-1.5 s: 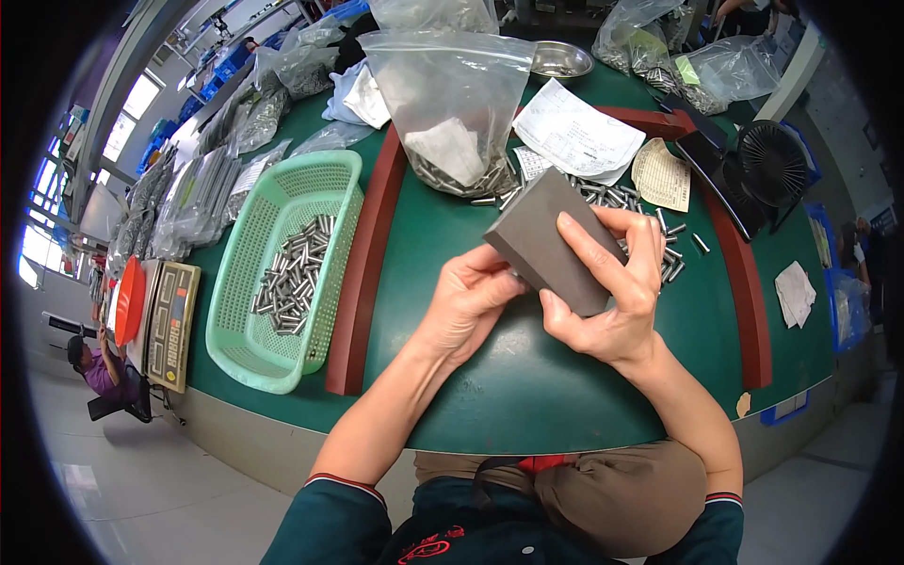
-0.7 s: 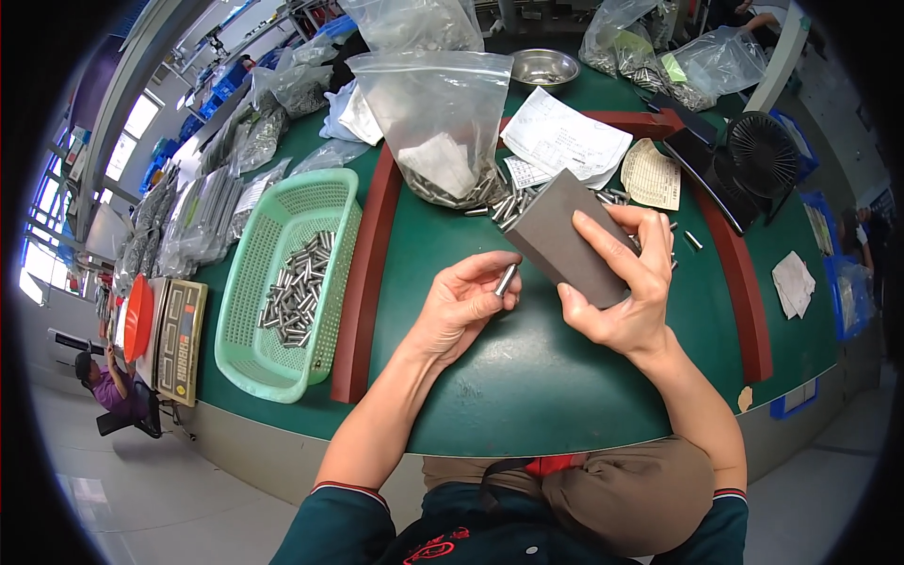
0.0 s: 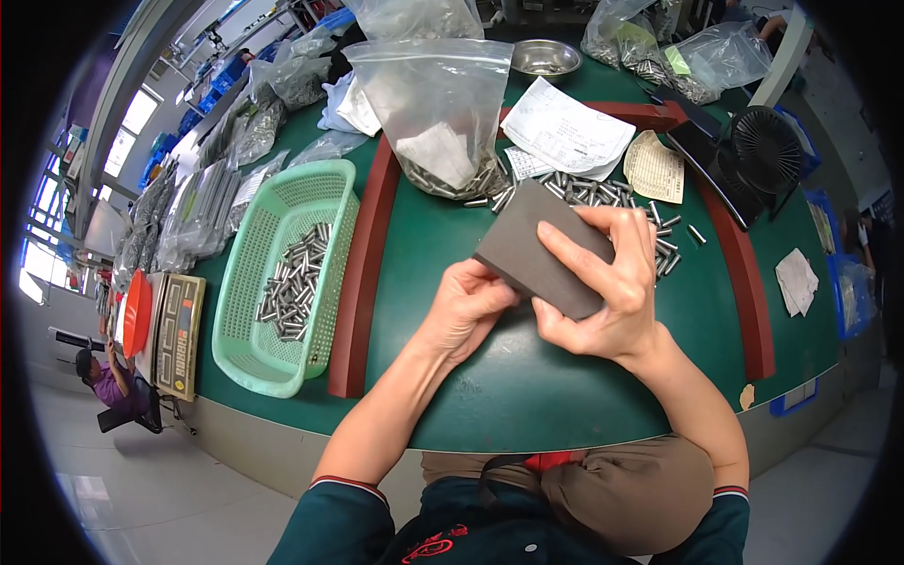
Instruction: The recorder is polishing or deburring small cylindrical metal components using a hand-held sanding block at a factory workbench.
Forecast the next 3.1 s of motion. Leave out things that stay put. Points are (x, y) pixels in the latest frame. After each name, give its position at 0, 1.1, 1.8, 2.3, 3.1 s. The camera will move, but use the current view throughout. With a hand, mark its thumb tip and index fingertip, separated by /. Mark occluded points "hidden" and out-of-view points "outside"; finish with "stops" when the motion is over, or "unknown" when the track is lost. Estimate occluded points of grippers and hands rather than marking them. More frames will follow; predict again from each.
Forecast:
dark gray sanding block: (547, 250) (596, 213) (592, 215) (568, 237) (550, 240)
left hand: (504, 290)/(518, 252) (501, 305)/(515, 250) (501, 301)/(515, 242) (489, 292)/(503, 241) (538, 320)/(548, 288)
right hand: (549, 303)/(541, 227) (586, 259)/(601, 188) (589, 258)/(597, 189) (568, 292)/(565, 218) (552, 293)/(547, 218)

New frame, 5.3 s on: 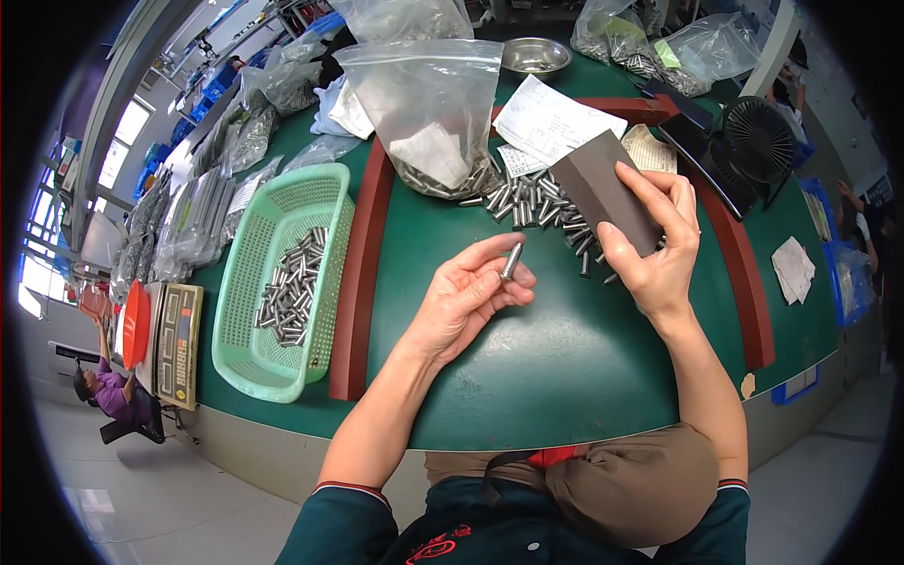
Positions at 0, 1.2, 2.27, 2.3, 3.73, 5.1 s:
dark gray sanding block: (609, 195) (553, 236) (609, 196) (607, 196) (599, 201) (599, 201)
right hand: (605, 232)/(618, 168) (544, 281)/(546, 210) (598, 232)/(618, 172) (597, 233)/(616, 172) (590, 240)/(606, 178) (590, 238)/(604, 178)

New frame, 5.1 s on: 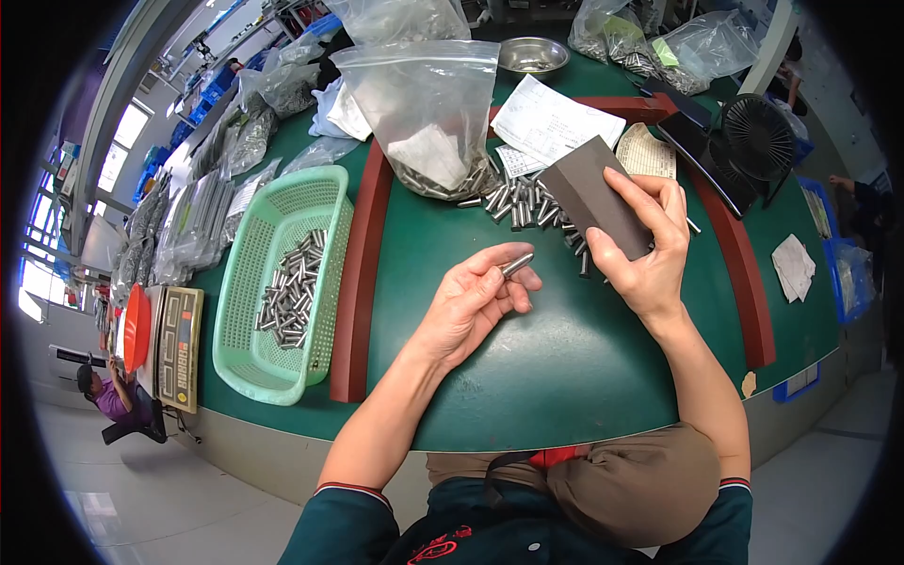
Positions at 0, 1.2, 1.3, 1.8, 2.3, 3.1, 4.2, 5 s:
dark gray sanding block: (597, 201) (601, 199) (601, 197) (655, 163) (657, 162) (666, 157) (636, 178) (620, 184)
small metal pin: (516, 264) (525, 268) (524, 269) (262, 315) hidden hidden hidden hidden
small metal pin: (585, 263) (585, 263) (585, 263) (585, 263) (585, 263) (586, 262) (484, 260) (491, 262)
left hand: (493, 268)/(525, 247) (518, 281)/(516, 240) (513, 280)/(508, 236) (257, 329)/(247, 300) (436, 252)/(434, 247) (581, 277)/(560, 264) (469, 262)/(485, 266) (477, 263)/(494, 269)
right hand: (589, 238)/(602, 177) (590, 237)/(606, 177) (593, 233)/(609, 173) (639, 187)/(661, 146) (639, 184)/(663, 146) (647, 177)/(674, 140) (626, 205)/(642, 158) (609, 218)/(624, 165)

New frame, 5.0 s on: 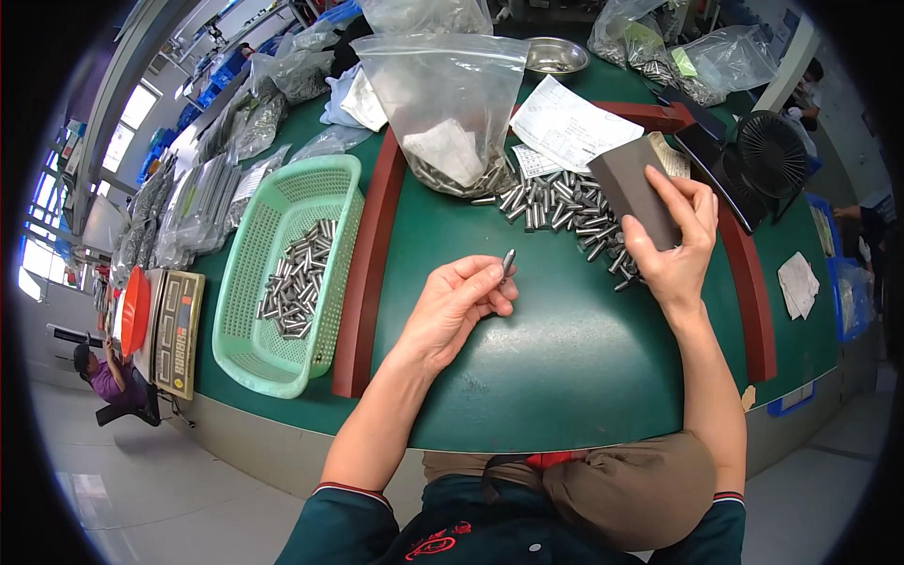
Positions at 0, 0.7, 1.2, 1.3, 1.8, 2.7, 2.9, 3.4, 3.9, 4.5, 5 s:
dark gray sanding block: (637, 194) (559, 246) (581, 211) (619, 205) (589, 224) (588, 211) (611, 206) (603, 211) (591, 233) (563, 281) (601, 234)
small metal pin: (506, 264) (516, 282) (558, 297) (534, 288) (513, 275) (549, 314) (523, 287) (516, 271) (506, 267) (495, 274) (512, 279)
left hand: (491, 263)/(506, 271) (508, 276)/(519, 290) (538, 299)/(545, 309) (523, 291)/(534, 298) (498, 273)/(516, 280) (530, 304)/(542, 322) (508, 284)/(521, 298) (507, 281)/(511, 270) (499, 277)/(498, 261) (494, 279)/(496, 264) (499, 285)/(502, 274)
right hand: (624, 226)/(642, 175) (564, 296)/(558, 227) (575, 258)/(588, 193) (603, 239)/(621, 181) (587, 266)/(593, 202) (579, 263)/(592, 193) (600, 248)/(617, 186) (593, 252)/(606, 192) (591, 277)/(589, 211) (581, 317)/(558, 255) (606, 281)/(595, 214)

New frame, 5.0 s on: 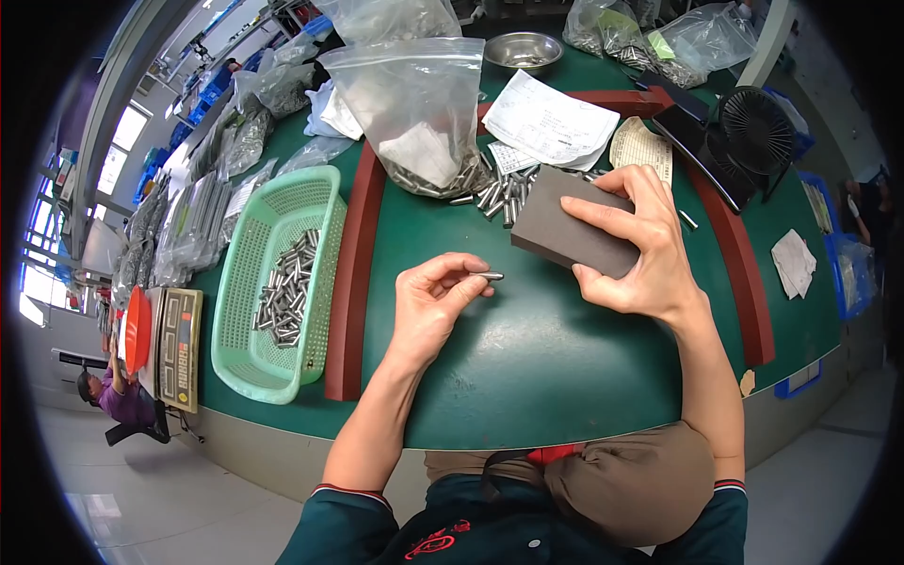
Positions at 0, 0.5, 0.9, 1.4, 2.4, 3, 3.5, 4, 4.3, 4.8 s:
dark gray sanding block: (575, 223) (561, 234) (584, 210) (570, 230) (561, 255) (588, 204) stops
left hand: (479, 282)/(480, 271) (477, 283)/(481, 269) (481, 283)/(477, 258) (480, 280)/(466, 240) (482, 283)/(466, 254) (462, 276)/(464, 251) (457, 270)/(468, 251) (475, 274)/(479, 252) (483, 282)/(481, 247) (481, 277)/(485, 250)
right hand: (584, 270)/(566, 204) (573, 285)/(552, 220) (588, 254)/(582, 191) (574, 277)/(564, 213) (573, 302)/(553, 239) (588, 248)/(591, 187) stops

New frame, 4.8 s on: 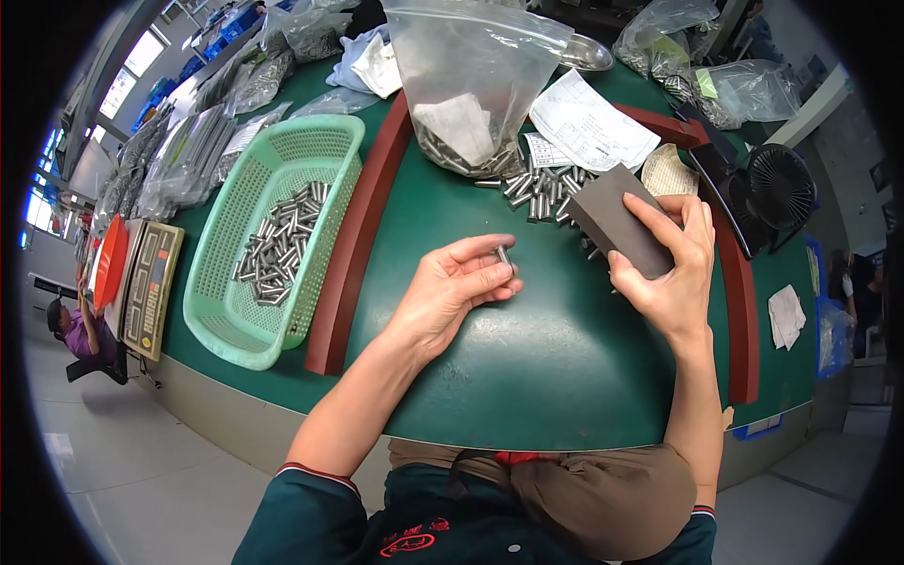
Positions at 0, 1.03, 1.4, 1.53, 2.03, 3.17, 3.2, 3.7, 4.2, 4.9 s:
dark gray sanding block: (621, 222) (625, 221) (551, 273) (606, 222) (623, 214) (637, 208) (637, 208) (709, 185) (710, 189) (702, 187)
small metal pin: (504, 258) (502, 257) (506, 261) (507, 263) (510, 264) (500, 264) (500, 265) (268, 213) hidden hidden
left hand: (501, 268)/(506, 241) (500, 265)/(503, 250) (505, 276)/(508, 256) (505, 276)/(508, 258) (507, 274)/(508, 264) (497, 270)/(491, 245) (497, 270)/(491, 245) (279, 202)/(262, 195) (538, 256)/(534, 250) (573, 245)/(571, 233)
right hand: (615, 262)/(627, 205) (616, 258)/(630, 201) (557, 313)/(554, 243) (592, 258)/(610, 199) (605, 253)/(630, 191) (621, 240)/(646, 185) (622, 240)/(646, 185) (687, 203)/(716, 172) (687, 199)/(720, 176) (678, 200)/(714, 173)

